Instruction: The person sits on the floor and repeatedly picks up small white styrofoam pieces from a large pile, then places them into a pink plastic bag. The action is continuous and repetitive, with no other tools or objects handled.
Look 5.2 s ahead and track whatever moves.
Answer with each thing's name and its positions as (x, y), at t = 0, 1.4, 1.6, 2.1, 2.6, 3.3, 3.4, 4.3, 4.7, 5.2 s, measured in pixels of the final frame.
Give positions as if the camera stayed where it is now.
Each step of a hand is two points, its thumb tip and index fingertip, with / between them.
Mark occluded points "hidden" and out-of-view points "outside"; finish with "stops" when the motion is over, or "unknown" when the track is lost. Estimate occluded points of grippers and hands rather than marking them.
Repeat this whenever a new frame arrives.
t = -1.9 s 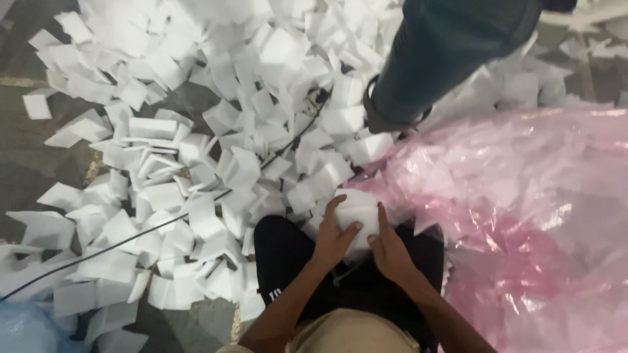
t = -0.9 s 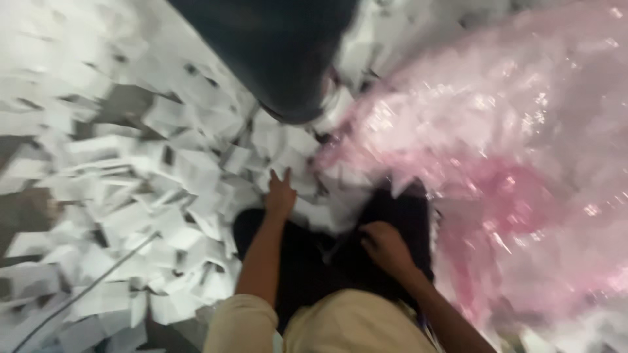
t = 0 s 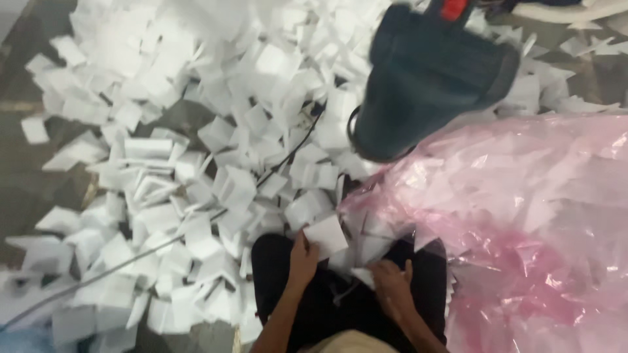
folded white foam piece: (326, 236) (334, 209) (334, 188) (332, 230) (334, 253) (335, 194) (335, 178) (347, 254) hidden hidden
flat white foam piece: (364, 277) (362, 189) (362, 172) hidden hidden hidden hidden hidden hidden hidden
left hand: (318, 239)/(308, 224) (329, 206)/(324, 185) (330, 174)/(322, 156) (337, 250)/(322, 212) (339, 287)/(318, 236) (333, 188)/(318, 169) (333, 172)/(316, 153) (347, 259)/(335, 233) (309, 284)/(302, 267) (310, 233)/(301, 214)
right hand: (376, 275)/(370, 264) (377, 203)/(361, 197) (374, 172)/(353, 168) (359, 243)/(365, 208) (354, 280)/(369, 235) (374, 193)/(355, 189) (375, 180)/(354, 179) (365, 266)/(371, 236) (574, 244)/(575, 231) (357, 259)/(356, 235)

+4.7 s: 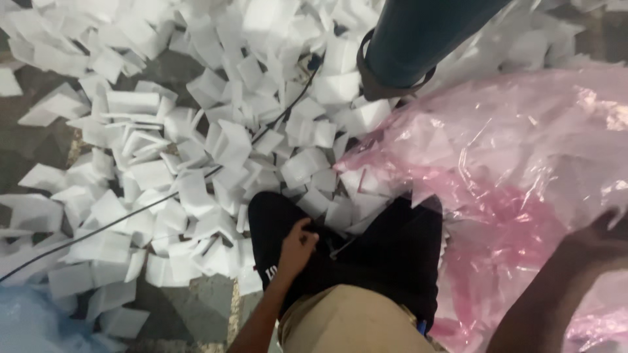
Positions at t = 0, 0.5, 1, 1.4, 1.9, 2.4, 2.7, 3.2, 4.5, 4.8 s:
folded white foam piece: (303, 167) (303, 167) (314, 165) (310, 192) (318, 215) (334, 198) (335, 146) (325, 175) (334, 125) (331, 83)
flat white foam piece: hidden hidden (348, 227) (372, 214) (362, 195) (372, 172) (375, 135) hidden hidden hidden
left hand: (315, 239)/(309, 223) (317, 191)/(308, 173) (321, 180)/(316, 159) (324, 208)/(318, 192) (336, 217)/(325, 191) (349, 193)/(339, 169) (349, 142)/(341, 122) (350, 172)/(333, 140) (346, 131)/(328, 104) (345, 92)/(325, 64)
right hand: (580, 205)/(583, 194) (361, 218)/(361, 195) (369, 244)/(367, 232) (383, 221)/(372, 207) (361, 217)/(365, 186) (386, 188)/(365, 183) (389, 142)/(366, 139) (373, 166)/(372, 144) (386, 147)/(362, 148) (386, 109)/(356, 116)

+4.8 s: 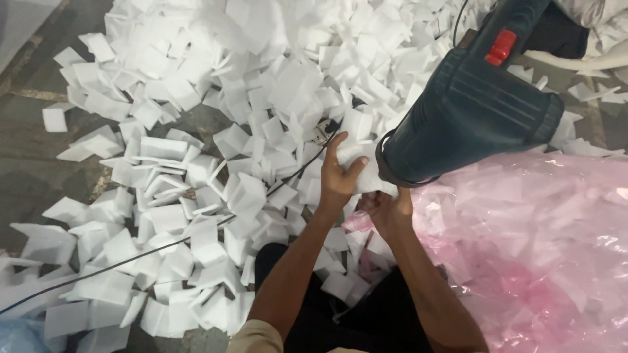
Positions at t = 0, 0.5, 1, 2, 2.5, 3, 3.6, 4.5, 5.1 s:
folded white foam piece: (363, 168) (362, 250) hidden hidden hidden hidden hidden hidden hidden
folded white foam piece: hidden hidden hidden (253, 260) (293, 239) (349, 259) (366, 258) (376, 220) (372, 252)
flat white foam piece: hidden hidden hidden hidden hidden (382, 245) (388, 234) hidden hidden
left hand: (365, 159)/(347, 134) (365, 250)/(350, 221) (328, 304)/(319, 280) (251, 262)/(239, 265) (293, 237)/(276, 229) (346, 269)/(335, 246) (374, 258)/(358, 230) (384, 225)/(363, 191) (379, 279)/(357, 228)
right hand: (401, 174)/(372, 178) (373, 268)/(388, 236) (502, 260)/(513, 264) (344, 252)/(333, 235) (346, 243)/(341, 225) (391, 266)/(388, 233) (388, 259)/(394, 236) (401, 221)/(401, 195) (387, 278)/(399, 241)

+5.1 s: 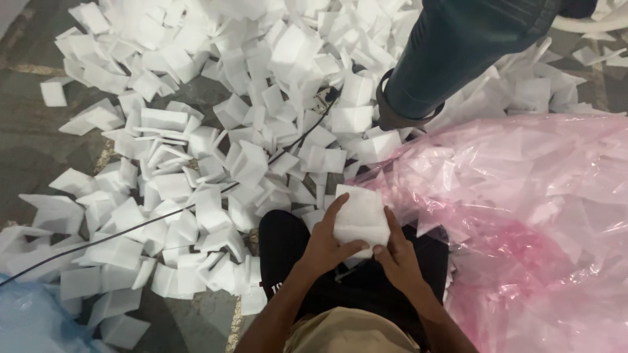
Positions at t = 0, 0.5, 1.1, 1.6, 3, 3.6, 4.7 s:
folded white foam piece: (360, 220) (365, 195) (366, 136) (363, 218) hidden hidden hidden
folded white foam piece: hidden hidden hidden hidden (264, 197) (329, 226) (366, 166)
flat white foam piece: hidden hidden hidden hidden (374, 217) (363, 218) (391, 154)
left hand: (364, 244)/(344, 196) (367, 184)/(352, 161) (371, 125)/(356, 107) (368, 217)/(354, 192) (264, 208)/(247, 193) (316, 224)/(312, 206) (371, 150)/(364, 132)
right hand: (375, 245)/(388, 210) (392, 199)/(379, 185) (401, 145)/(374, 153) (374, 239)/(389, 207) (374, 221)/(379, 199) (367, 239)/(373, 213) (405, 153)/(381, 149)

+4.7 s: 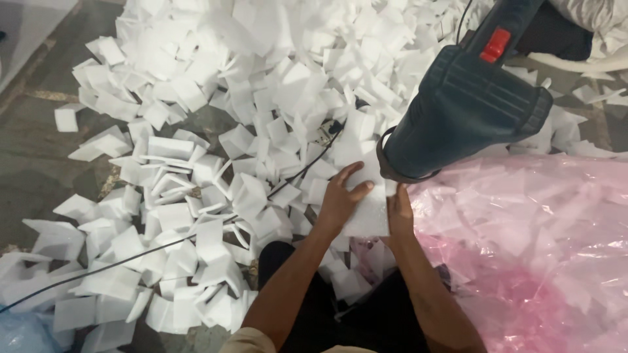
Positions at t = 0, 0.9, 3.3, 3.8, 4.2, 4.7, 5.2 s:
folded white foam piece: (366, 199) (359, 253) hidden hidden hidden hidden hidden
folded white foam piece: hidden hidden (272, 221) (272, 221) (277, 218) (316, 270) (353, 280)
flat white foam piece: hidden hidden hidden hidden hidden (400, 242) (393, 267)
pink plastic bag: (530, 253) (530, 253) (530, 253) (530, 253) (507, 302) (524, 263) (524, 263)
left hand: (371, 185)/(364, 166) (365, 284)/(350, 233) (260, 272)/(255, 263) (284, 232)/(270, 216) (282, 235)/(271, 216) (319, 281)/(303, 255) (348, 276)/(337, 244)
right hand: (404, 186)/(380, 180) (369, 284)/(389, 237) (467, 250)/(461, 242) (382, 274)/(385, 267) (426, 239)/(431, 234) (411, 252)/(413, 245) (404, 271)/(402, 249)

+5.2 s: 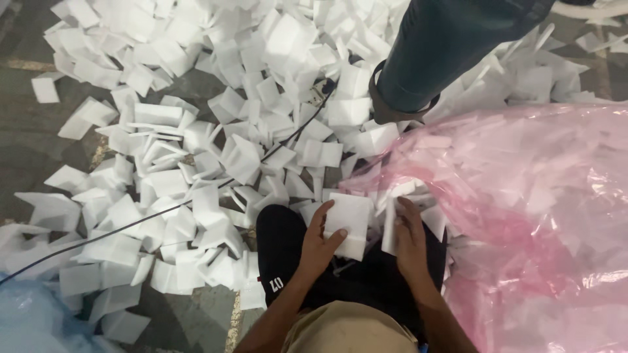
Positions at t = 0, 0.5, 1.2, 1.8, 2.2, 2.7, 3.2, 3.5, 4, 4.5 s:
folded white foam piece: (347, 225) (343, 219) (354, 134) (348, 197) (345, 209) (352, 166) (355, 112) (351, 176) (382, 231) hidden
flat white foam piece: (390, 225) (368, 207) (384, 135) hidden hidden hidden hidden hidden hidden hidden
left hand: (345, 233)/(334, 203) (351, 227)/(338, 199) (361, 133)/(355, 115) (361, 219)/(349, 179) (354, 224)/(337, 184) (357, 165)/(345, 145) (361, 117)/(348, 100) (357, 177)/(345, 154) (343, 242)/(336, 220) (297, 193)/(285, 173)
right hand: (401, 227)/(399, 207) (377, 227)/(372, 203) (395, 136)/(374, 130) (373, 221)/(382, 183) (367, 232)/(381, 196) (388, 181)/(373, 166) (381, 140)/(379, 129) (369, 199)/(381, 169) (421, 222)/(427, 204) (429, 218)/(438, 204)

